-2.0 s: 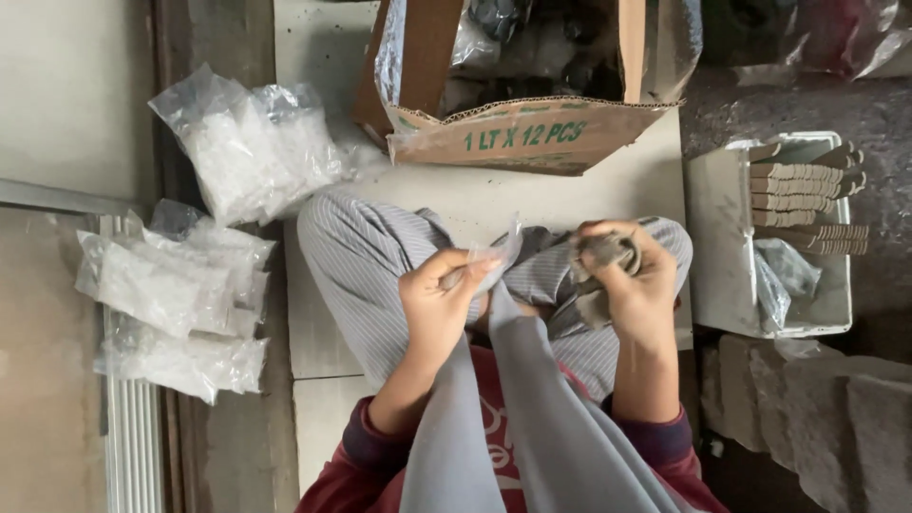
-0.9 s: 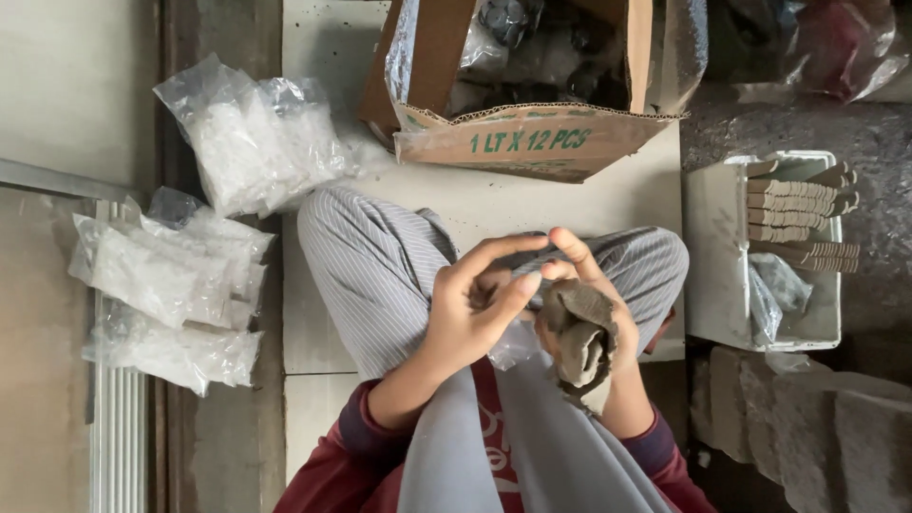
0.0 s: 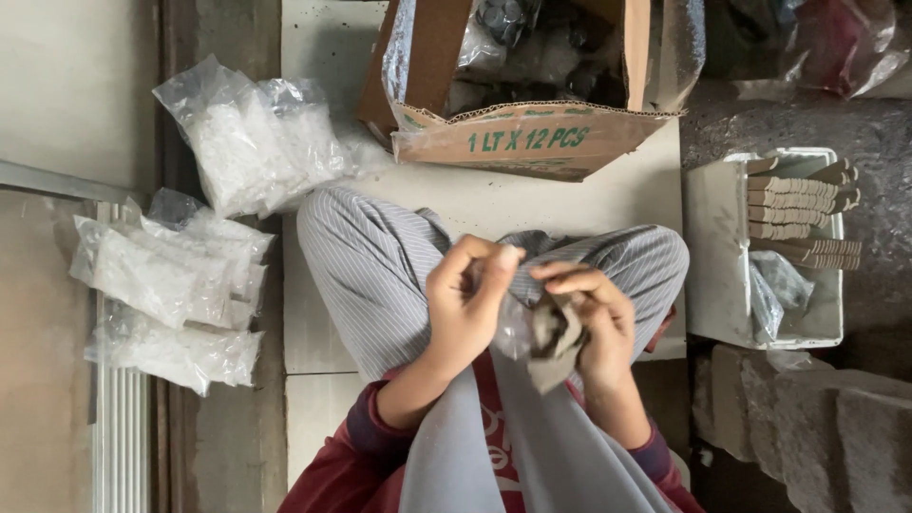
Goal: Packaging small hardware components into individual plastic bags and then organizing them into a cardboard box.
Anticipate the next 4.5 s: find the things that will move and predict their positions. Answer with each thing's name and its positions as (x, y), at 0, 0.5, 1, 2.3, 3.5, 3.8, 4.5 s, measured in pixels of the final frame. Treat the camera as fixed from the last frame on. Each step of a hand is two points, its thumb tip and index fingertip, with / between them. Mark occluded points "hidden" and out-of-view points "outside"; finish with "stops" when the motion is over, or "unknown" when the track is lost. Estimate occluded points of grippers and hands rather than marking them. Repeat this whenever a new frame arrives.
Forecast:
olive-grey wiping cloth: (556, 339) (551, 302) (526, 309) (638, 250) (579, 256) (585, 254) (564, 285)
clear plastic bag of white parts: (513, 316) (511, 287) (512, 269) (497, 239) (496, 274) (526, 231) (505, 264)
left hand: (511, 253)/(518, 253) (516, 220)/(521, 217) (513, 254)/(503, 273) (496, 215)/(488, 245) (547, 195)/(552, 221) (532, 222)/(516, 190) (526, 226)/(513, 211)
right hand: (570, 309)/(542, 291) (523, 282)/(518, 280) (497, 277)/(505, 281) (625, 232)/(659, 185) (558, 259)/(537, 257) (545, 205)/(565, 238) (530, 247)/(542, 173)

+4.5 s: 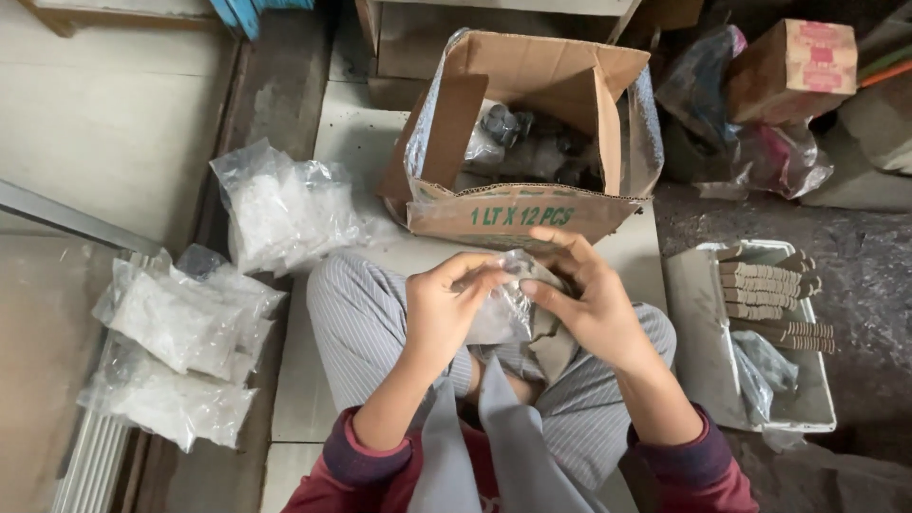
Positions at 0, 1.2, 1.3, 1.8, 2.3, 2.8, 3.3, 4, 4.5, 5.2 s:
olive-grey wiping cloth: (550, 325) (567, 344) (570, 337) (586, 338) (578, 339) (672, 299) (537, 335) (508, 328) (547, 321) (553, 331)
clear plastic bag of white parts: (499, 306) (513, 309) (517, 313) (519, 319) (526, 327) (512, 283) (518, 277) (474, 289) (481, 281) (491, 269)
left hand: (517, 274)/(506, 262) (534, 266)/(520, 265) (536, 270)/(524, 269) (536, 279)/(527, 267) (552, 305)/(542, 272) (491, 251)/(498, 235) (501, 261)/(512, 263) (416, 230)/(454, 239) (403, 207)/(440, 218) (469, 237)/(460, 227)
right hand: (520, 291)/(529, 232) (529, 338)/(538, 241) (540, 339)/(541, 254) (551, 265)/(524, 247) (548, 280)/(543, 239) (736, 230)/(717, 227) (549, 250)/(530, 225) (517, 336)/(510, 277) (577, 280)/(544, 284) (536, 297)/(546, 293)

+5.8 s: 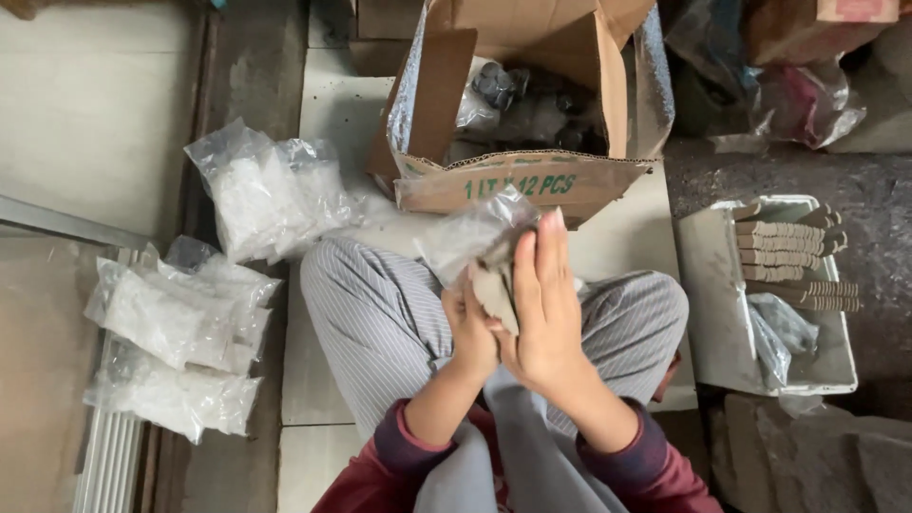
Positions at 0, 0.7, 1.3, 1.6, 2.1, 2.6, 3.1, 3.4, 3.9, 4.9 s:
olive-grey wiping cloth: (499, 282) (560, 265) (517, 286) (489, 317) (514, 286) (563, 266) (547, 292) (555, 270) (549, 264) (566, 295)
clear plastic bag of white parts: (477, 242) (484, 260) (440, 228) (416, 218) (430, 228) (465, 244) (450, 249) (459, 252) (457, 262) (488, 258)
left hand: (479, 267)/(497, 278) (450, 239)/(467, 257) (368, 219)/(377, 174) (330, 214)/(333, 168) (356, 233)/(355, 188) (482, 275)/(429, 240) (484, 263)/(426, 225) (501, 271)/(447, 228) (499, 281)/(408, 232) (517, 287)/(432, 221)
right hand: (486, 323)/(522, 234) (561, 285)/(550, 291) (544, 282)/(523, 268) (494, 309)/(485, 293) (522, 261)/(530, 245) (568, 247)/(603, 260) (562, 247)/(569, 216) (554, 236)/(574, 218) (541, 241)/(560, 224) (577, 277)/(591, 267)

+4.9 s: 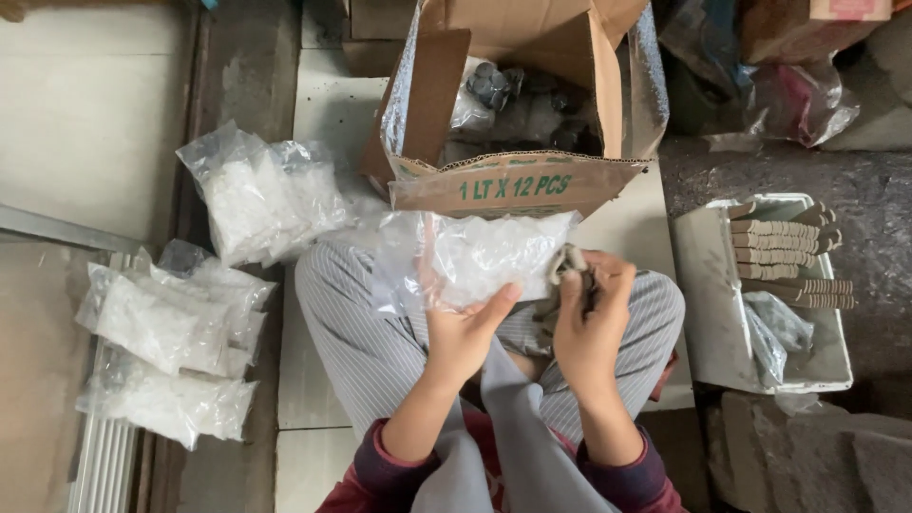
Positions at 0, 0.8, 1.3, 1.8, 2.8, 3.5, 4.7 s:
olive-grey wiping cloth: (561, 292) (532, 279) (553, 311) (565, 347) (475, 347) (497, 280) (500, 373)
clear plastic bag of white parts: (482, 256) (501, 245) (500, 258) (474, 266) (457, 274) (442, 288) (405, 248)
left hand: (512, 286)/(424, 220) (445, 277)/(478, 256) (438, 246)/(461, 214) (421, 258)/(479, 223) (393, 290)/(453, 265) (439, 321)/(414, 302) (357, 271)/(389, 206)
right hand: (571, 274)/(586, 264) (534, 301)/(526, 271) (578, 282)/(578, 264) (588, 358)/(591, 327) (477, 391)/(457, 372) (511, 273)/(499, 297) (525, 358)/(494, 340)

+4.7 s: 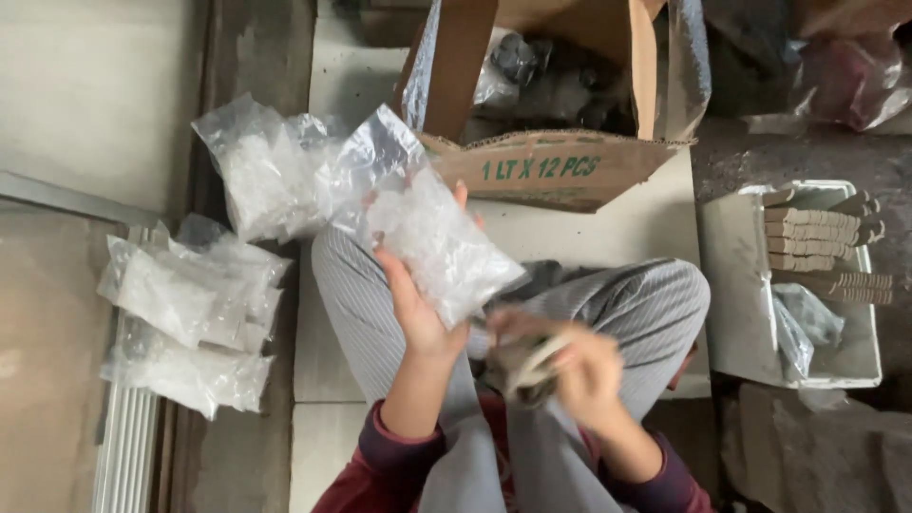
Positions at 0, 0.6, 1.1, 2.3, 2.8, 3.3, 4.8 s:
olive-grey wiping cloth: (527, 365) (488, 335) (488, 269) (501, 295) (576, 239) (532, 308) (283, 354)
clear plastic bag of white parts: (430, 231) (449, 232) (494, 215) (452, 221) (493, 253) (440, 257) (175, 301)
left hand: (381, 254)/(414, 187) (418, 268)/(491, 294) (417, 262)/(477, 217) (444, 210)/(456, 211) (537, 289)/(504, 240) (488, 276)/(447, 254) (122, 359)/(99, 345)
right hand: (555, 351)/(520, 330) (503, 385)/(469, 351) (466, 295)/(459, 259) (512, 305)/(499, 256) (565, 237)/(566, 217) (552, 281)/(532, 271) (240, 313)/(246, 315)

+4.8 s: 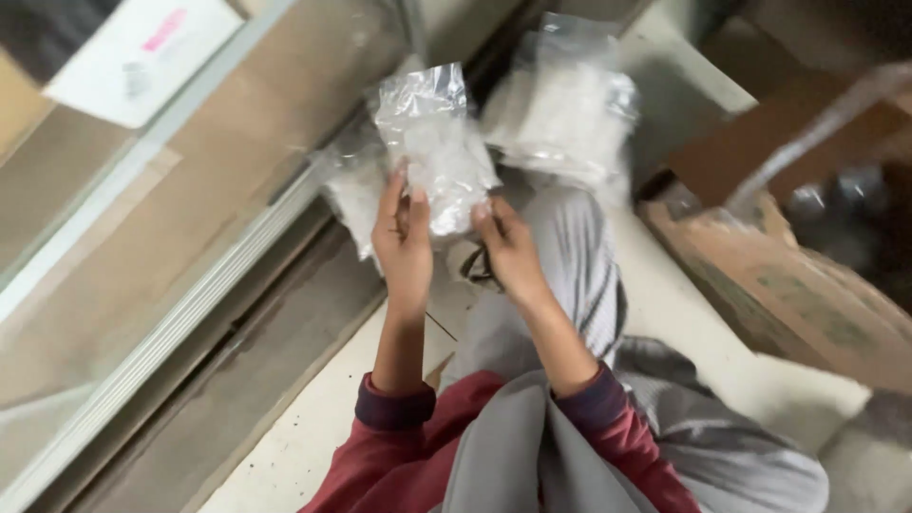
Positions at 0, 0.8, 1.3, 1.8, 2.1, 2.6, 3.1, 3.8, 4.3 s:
olive-grey wiping cloth: (479, 265) (405, 259) (661, 353) outside (808, 254) (783, 239) outside outside (775, 433)
clear plastic bag of white parts: (436, 154) (386, 192) (314, 160) stops
clear plastic bag of white parts: hidden hidden hidden hidden hidden (794, 203) outside (844, 454) (778, 389)
open cardboard box with green print: (805, 235) (805, 235) (805, 235) (841, 231) (813, 242) (832, 239) (850, 226) stops
left hand: (415, 186)/(400, 158) (358, 192)/(328, 177) (530, 176)/(515, 150) (856, 283)/(900, 254) (804, 273)/(860, 283) (823, 258)/(871, 266) outside (849, 420)/(892, 465) (749, 379)/(790, 413)
right hand: (482, 209)/(473, 210) (389, 212)/(409, 208) (652, 297)/(634, 268) outside (822, 207)/(804, 233) (813, 209)/(806, 219) outside outside (794, 431)/(813, 400)

